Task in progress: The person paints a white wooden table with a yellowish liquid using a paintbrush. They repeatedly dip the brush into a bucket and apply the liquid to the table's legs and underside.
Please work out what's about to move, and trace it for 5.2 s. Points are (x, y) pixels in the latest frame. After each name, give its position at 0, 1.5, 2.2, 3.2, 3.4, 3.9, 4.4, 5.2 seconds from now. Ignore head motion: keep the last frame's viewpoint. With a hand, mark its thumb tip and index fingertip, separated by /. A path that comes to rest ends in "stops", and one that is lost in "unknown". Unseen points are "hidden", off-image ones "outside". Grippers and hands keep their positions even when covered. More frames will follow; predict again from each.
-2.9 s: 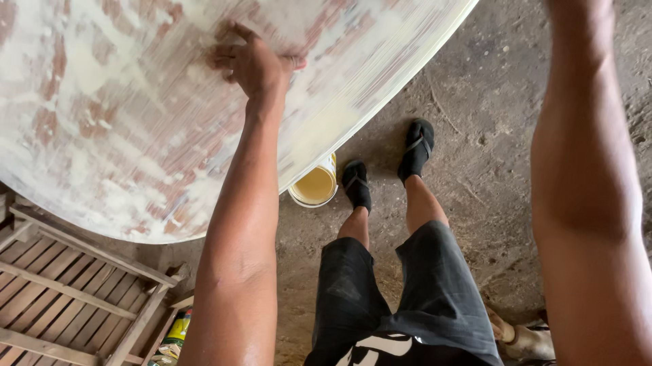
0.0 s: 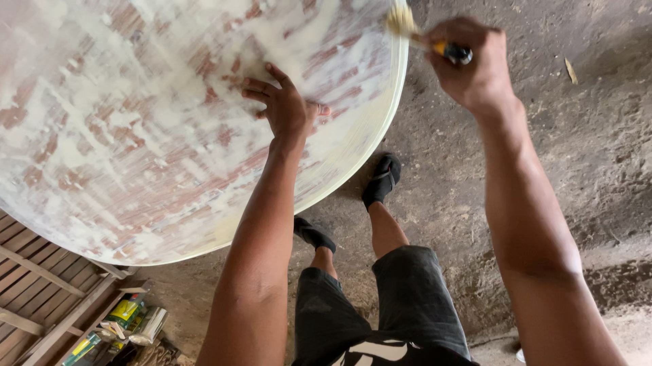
paintbrush with orange and black handle: (428, 41) (335, 204) (257, 245) (206, 276) (235, 285) (246, 229) (260, 245) (238, 298)
small paint bucket with white handle: (250, 232) (250, 232) (250, 232) (245, 232) (248, 231) (252, 230) (249, 230) (200, 284)
left hand: (332, 110)/(263, 65) outside/(213, 365) (221, 301)/(221, 298) (253, 244)/(254, 240) (252, 242)/(255, 242) (249, 242)/(251, 243) (246, 239)/(250, 239) (199, 287)/(200, 291)
right hand: (431, 30)/(430, 30) (331, 202)/(335, 199) (262, 247)/(262, 243) (210, 281)/(206, 278) (236, 286)/(233, 284) (247, 230)/(243, 226) (263, 248)/(263, 246) (244, 306)/(244, 306)

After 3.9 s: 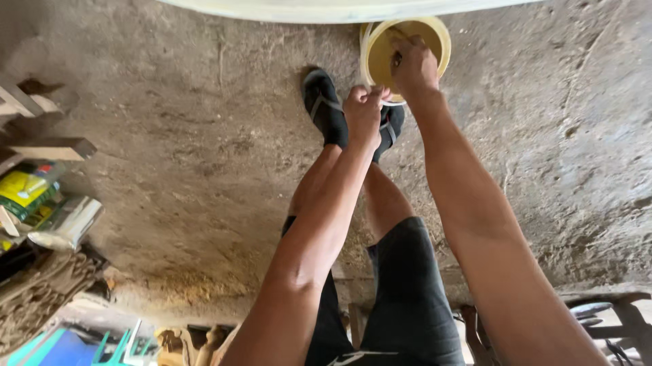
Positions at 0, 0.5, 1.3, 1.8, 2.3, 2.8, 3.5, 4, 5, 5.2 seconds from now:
paintbrush with orange and black handle: (397, 51) (463, 82) (617, 169) (210, 12) outside (240, 50) (87, 57) (14, 57) outside outside
small paint bucket with white handle: (405, 59) (410, 52) (339, 129) (129, 168) outside outside outside (4, 160) (23, 187) (53, 203)
left hand: (383, 87)/(382, 90) (389, 75)/(393, 78) (330, 141)/(326, 151) (129, 192)/(131, 207) outside outside outside (5, 180)/(11, 202) (38, 209)/(46, 228) (69, 219)/(73, 239)
right hand: (396, 55)/(393, 41) (472, 91)/(474, 86) (645, 197)/(639, 198) (227, 51)/(201, 8) (522, 18)/(498, 5) (264, 62)/(248, 48) (111, 81)/(86, 72) (59, 79)/(27, 71) (25, 0)/outside outside

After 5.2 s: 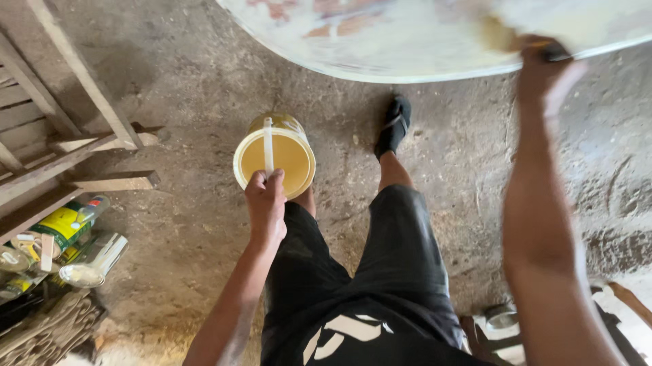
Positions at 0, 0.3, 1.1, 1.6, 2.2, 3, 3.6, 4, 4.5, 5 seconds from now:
paintbrush with orange and black handle: (520, 43) (516, 41) (547, 38) outside (349, 136) (349, 221) (338, 210) (276, 259) (313, 180) (348, 103)
small paint bucket with white handle: (274, 160) (316, 149) (405, 138) (392, 151) (301, 165) (271, 130) (265, 116) stops
left hand: (278, 169)/(277, 182) (315, 164)/(313, 178) (415, 152)/(413, 167) (398, 168)/(396, 182) (308, 183)/(306, 193) (269, 139)/(269, 140) (255, 121)/(248, 117) (250, 312)/(245, 298) (294, 190)/(293, 182) (318, 208)/(318, 203)
right hand: (535, 42)/(532, 37) (522, 55)/(514, 48) (541, 61)/(539, 48) outside (357, 149)/(359, 142) (350, 231)/(352, 227) (337, 224)/(340, 221) (279, 276)/(281, 270) unknown

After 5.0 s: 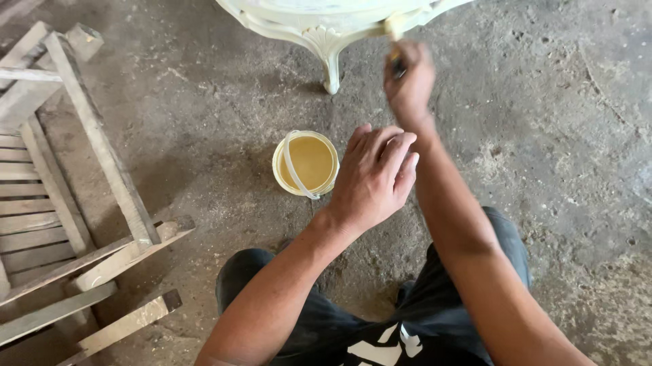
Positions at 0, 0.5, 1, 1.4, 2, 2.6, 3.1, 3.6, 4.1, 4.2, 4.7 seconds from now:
paintbrush with orange and black handle: (395, 47) (311, 69) (315, 62) (358, 23) (433, 15) (369, 57) (344, 46) (339, 61) (347, 62) (423, 44) (441, 42)
left hand: (412, 155)/(408, 135) (421, 153)/(416, 134) (396, 153)/(389, 133) (375, 151)/(364, 128) (384, 158)/(372, 135) (436, 185)/(425, 158) (440, 177)/(428, 152) (433, 168)/(418, 148) (358, 113)/(347, 101) (338, 110)/(329, 100) (362, 123)/(357, 109)
right hand: (401, 52)/(404, 44) (318, 91)/(314, 82) (324, 84)/(320, 75) (355, 41)/(355, 32) (443, 12)/(444, 8) (366, 63)/(365, 60) (351, 58)/(345, 52) (351, 71)/(343, 68) (392, 57)/(389, 58) (421, 42)/(423, 38) (442, 50)/(443, 45)

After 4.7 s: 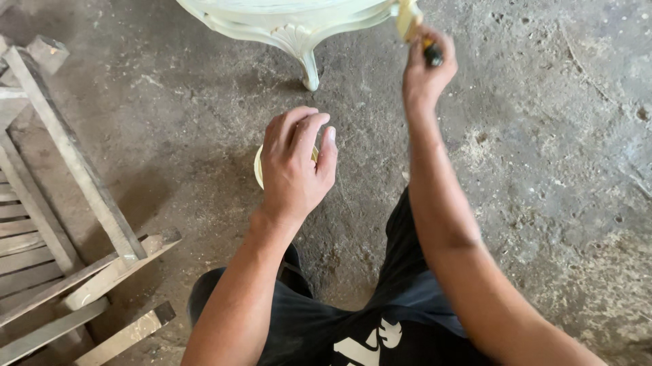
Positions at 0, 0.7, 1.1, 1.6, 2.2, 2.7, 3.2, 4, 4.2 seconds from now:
paintbrush with orange and black handle: (418, 33) (452, 15) (404, 52) (451, 16) (352, 110) (370, 113) (381, 103) (375, 51) (412, 60)
white oval wooden table: (295, 16) (295, 16) (295, 16) (295, 16) (295, 16) (295, 16) (295, 16) outside outside
left hand: (331, 129)/(324, 115) (349, 133)/(345, 119) (334, 130)/(328, 116) (326, 141)/(321, 125) (283, 117)/(272, 107) (232, 71)/(227, 70) (221, 59)/(230, 69) (234, 28)/(261, 27) (300, 47)/(311, 42)
right hand: (419, 41)/(420, 35) (433, 21)/(433, 16) (414, 51)/(411, 51) (446, 20)/(441, 14) (353, 113)/(353, 107) (368, 112)/(372, 108) (382, 92)/(379, 88) (392, 24)/(392, 17) (440, 31)/(433, 27)

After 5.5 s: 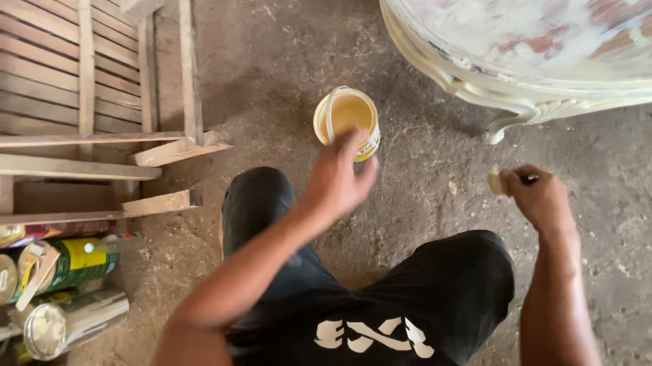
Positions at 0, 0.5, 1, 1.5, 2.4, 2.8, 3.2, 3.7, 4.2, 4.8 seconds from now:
paintbrush with orange and black handle: (509, 181) (339, 108) (353, 119) (375, 148) (339, 58) (412, 100) (320, 22) (392, 75) (385, 79) (479, 113)
left hand: (372, 158)/(363, 134) (325, 109)/(326, 106) (331, 104)/(331, 101) (338, 101)/(337, 102) (336, 97)/(332, 94) (335, 99)/(332, 95) (331, 96)/(329, 95) (334, 100)/(332, 95) (338, 99)/(334, 93) (341, 103)/(340, 81)
right hand: (505, 176)/(509, 175) (333, 110)/(341, 106) (350, 119)/(358, 120) (379, 146)/(385, 148) (341, 70)/(336, 60) (406, 110)/(404, 104) (331, 26)/(328, 8) (387, 75)/(384, 69) (381, 78)/(380, 77) (478, 110)/(480, 105)

